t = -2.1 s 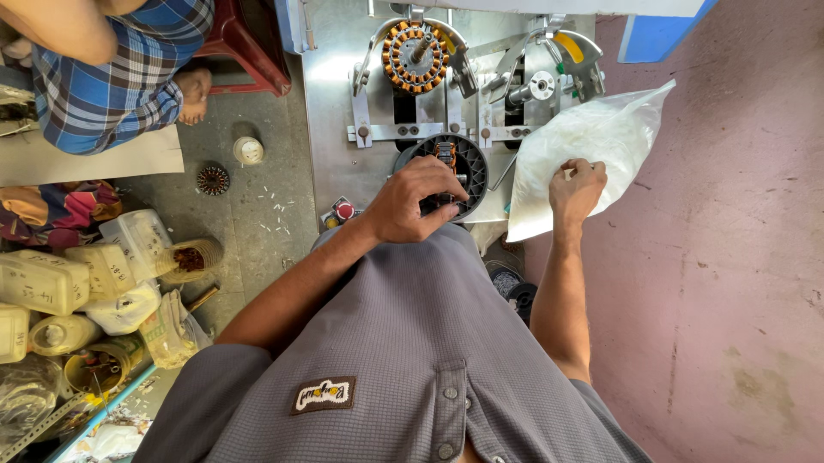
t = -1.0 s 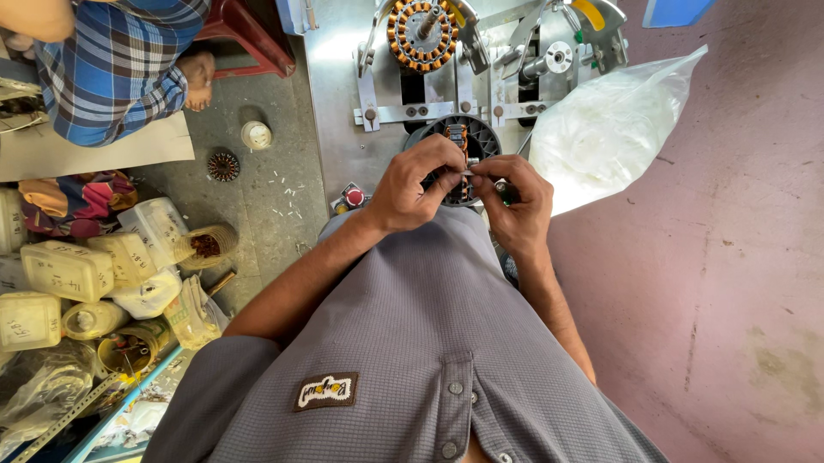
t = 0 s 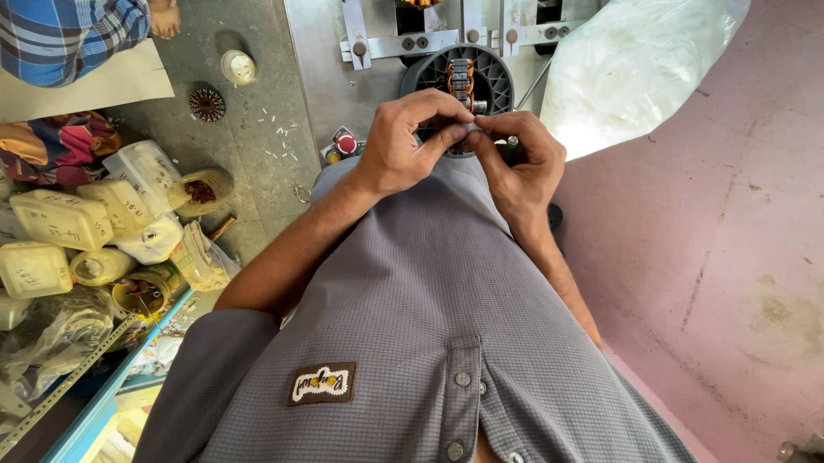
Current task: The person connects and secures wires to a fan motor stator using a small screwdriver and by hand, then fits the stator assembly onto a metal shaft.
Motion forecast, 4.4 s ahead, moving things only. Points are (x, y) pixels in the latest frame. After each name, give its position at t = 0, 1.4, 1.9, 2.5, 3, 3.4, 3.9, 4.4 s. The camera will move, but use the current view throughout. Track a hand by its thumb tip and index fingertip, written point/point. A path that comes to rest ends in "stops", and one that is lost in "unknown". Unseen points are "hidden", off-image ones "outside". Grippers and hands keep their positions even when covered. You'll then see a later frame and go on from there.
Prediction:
copper-wound stator with shaft: (461, 90) (455, 121) (458, 118) (459, 125) (461, 125) (463, 125) (463, 123) (467, 109)
small green screwdriver: (512, 144) (490, 142) (519, 103) (517, 90) (520, 91) (513, 91) (566, 78) (515, 83)
left hand: (464, 129)/(466, 119) (453, 117)/(470, 97) (453, 124)/(471, 98) (452, 137)/(469, 99) (455, 140)/(472, 102) (457, 140)/(472, 101) (455, 130)/(472, 96) (474, 157)/(484, 62)
right hand: (474, 132)/(482, 125) (470, 125)/(475, 118) (476, 123)/(479, 108) (473, 117)/(480, 104) (479, 120)/(485, 109) (473, 121)/(486, 102) (546, 89)/(579, 36) (492, 83)/(516, 63)

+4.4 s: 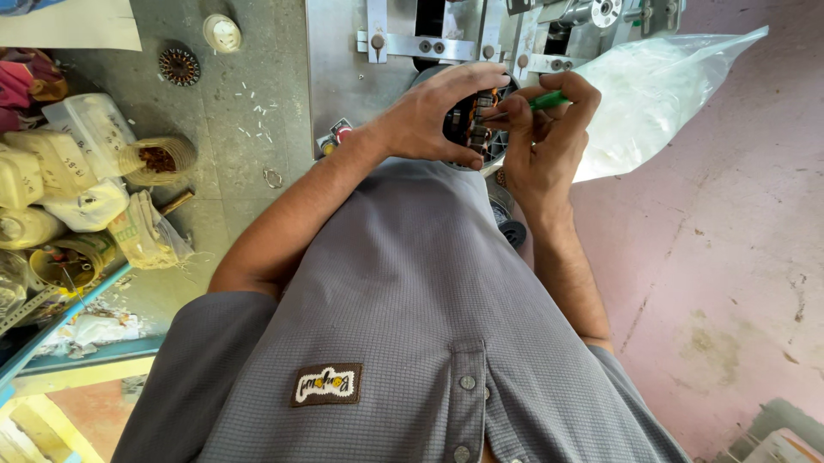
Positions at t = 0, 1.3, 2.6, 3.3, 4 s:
small green screwdriver: (538, 103) (505, 104) hidden (508, 102) (526, 112)
right hand: (515, 98)/(543, 84) (481, 100)/(504, 70) (454, 129)/(457, 117) (483, 98)/(512, 64) (506, 107)/(541, 78)

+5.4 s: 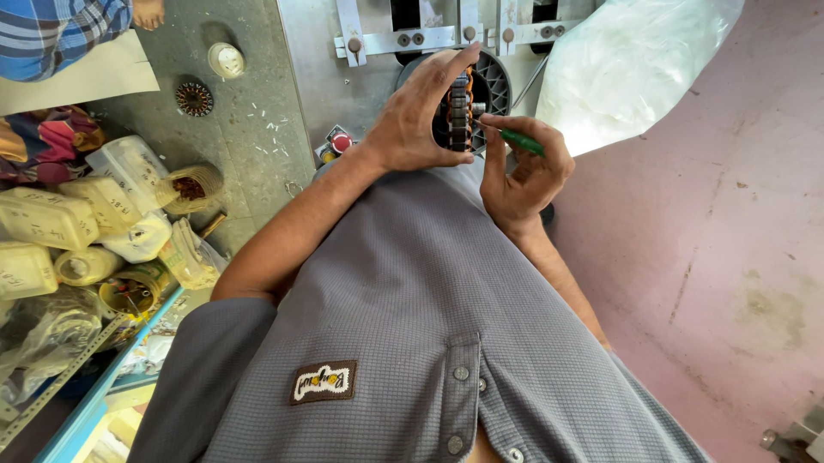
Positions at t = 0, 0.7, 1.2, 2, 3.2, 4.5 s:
copper-wound stator with shaft: (460, 108) (474, 110) (475, 108) (478, 116) (487, 116) (511, 142)
small green screwdriver: (515, 138) (496, 149) (515, 114) (528, 85) hidden (537, 167)
left hand: (471, 160)/(475, 49) (456, 130)/(472, 99) (459, 107)/(478, 89) (460, 114)/(478, 94) (456, 98)/(472, 70) (505, 133)/(509, 111)
right hand: (489, 132)/(530, 118) (477, 136)/(506, 159) (494, 108)/(531, 81) (500, 87)/(547, 55) (651, 79)/(639, 62) (513, 149)/(522, 146)

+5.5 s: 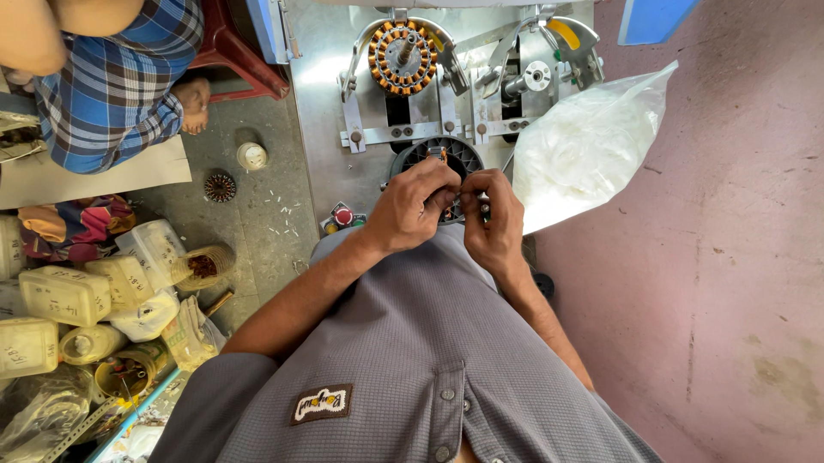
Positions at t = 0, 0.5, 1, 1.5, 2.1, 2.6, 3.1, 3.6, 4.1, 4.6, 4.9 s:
copper-wound stator with shaft: (442, 174) (442, 174) (442, 174) (430, 167) (423, 173) (421, 177) (420, 179) (422, 182) (418, 180) (425, 182) (430, 181)
small green screwdriver: (485, 210) (494, 208) (489, 214) (492, 208) (479, 206) (468, 204) (474, 183) (486, 175) (484, 165) (506, 169) (521, 177)
left hand: (450, 191)/(453, 186) (452, 192)/(453, 181) (452, 190)/(451, 180) (439, 187)/(445, 150) (439, 192)/(454, 164) (438, 189)/(453, 170) (437, 189)/(454, 167) (439, 188)/(453, 164) (434, 198)/(447, 157) (451, 231)/(459, 149) (455, 232)/(452, 140)
right hand: (468, 191)/(467, 188) (465, 190)/(467, 183) (466, 189)/(468, 183) (466, 188)/(469, 184) (456, 189)/(462, 186) (455, 191)/(457, 189) (460, 188)/(459, 181) (459, 190)/(461, 180) (453, 186)/(461, 175) (502, 170)/(519, 140) (529, 175)/(537, 165)

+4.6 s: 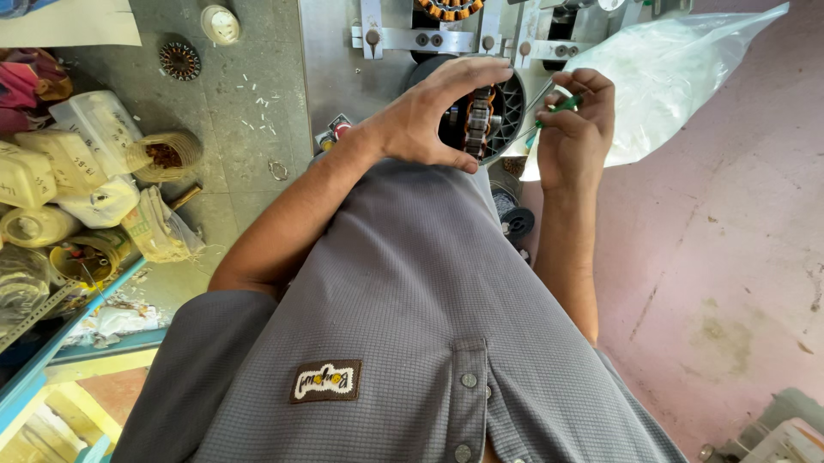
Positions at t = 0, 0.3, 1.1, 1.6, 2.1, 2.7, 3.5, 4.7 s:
copper-wound stator with shaft: (479, 120) (483, 117) (535, 113) (569, 115) (591, 175) stops
round black ribbed holder: (474, 112) (474, 112) (499, 109) (520, 112) (563, 144) stops
small green screwdriver: (560, 108) (571, 119) (551, 153) (581, 134) (520, 96) (505, 87) (485, 76) (485, 76)
left hand: (474, 172)/(508, 71) (476, 174)/(499, 56) (473, 127)/(493, 64) (444, 68)/(449, 38) outside outside (381, 3)/outside (469, 108)/(460, 101)
right hand: (548, 107)/(578, 70) (577, 117)/(587, 104) (515, 143)/(574, 136) (557, 128)/(593, 106) (510, 107)/(514, 79) (510, 83)/(508, 69) outside (501, 105)/(480, 102)

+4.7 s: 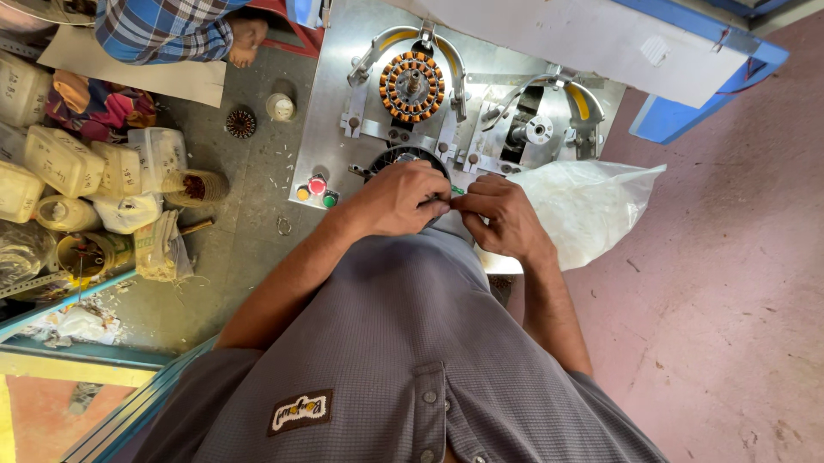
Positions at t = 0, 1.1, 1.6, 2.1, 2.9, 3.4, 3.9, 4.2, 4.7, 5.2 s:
left hand: (445, 210)/(440, 204) (395, 145)/(399, 137) (436, 167)/(433, 175) (441, 142)/(447, 146) (440, 128)/(441, 120) (441, 131)/(441, 123) (443, 131)/(444, 123) (424, 134)/(414, 106) (429, 131)/(417, 116) (414, 131)/(415, 114)
right hand: (470, 214)/(455, 208) (472, 218)/(471, 207) (477, 216)/(486, 200) (491, 188)/(489, 187) (453, 169)/(453, 163) (453, 167)/(447, 170) (461, 161)/(452, 167) (459, 162)/(451, 172) (466, 167)/(460, 176) (463, 166)/(457, 176)

